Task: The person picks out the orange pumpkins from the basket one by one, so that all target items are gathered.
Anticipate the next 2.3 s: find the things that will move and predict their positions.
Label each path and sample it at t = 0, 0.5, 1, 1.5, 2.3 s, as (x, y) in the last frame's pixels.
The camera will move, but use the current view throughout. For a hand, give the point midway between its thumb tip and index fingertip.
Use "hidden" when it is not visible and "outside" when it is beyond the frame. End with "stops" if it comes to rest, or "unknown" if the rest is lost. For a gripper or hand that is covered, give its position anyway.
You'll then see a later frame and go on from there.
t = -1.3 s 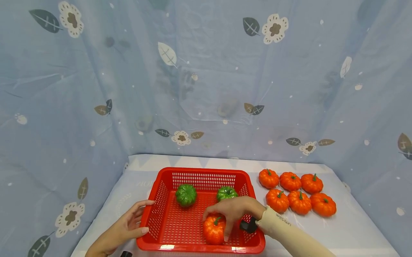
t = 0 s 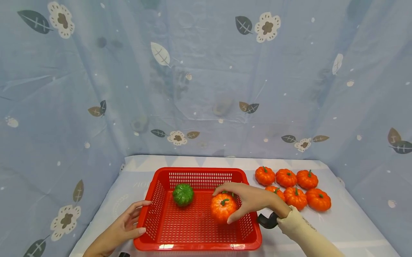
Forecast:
orange pumpkin: (223, 208) (233, 203) (248, 201) (266, 202) (284, 215)
right hand: (219, 209) (230, 203) (245, 200) (264, 200) (282, 213)

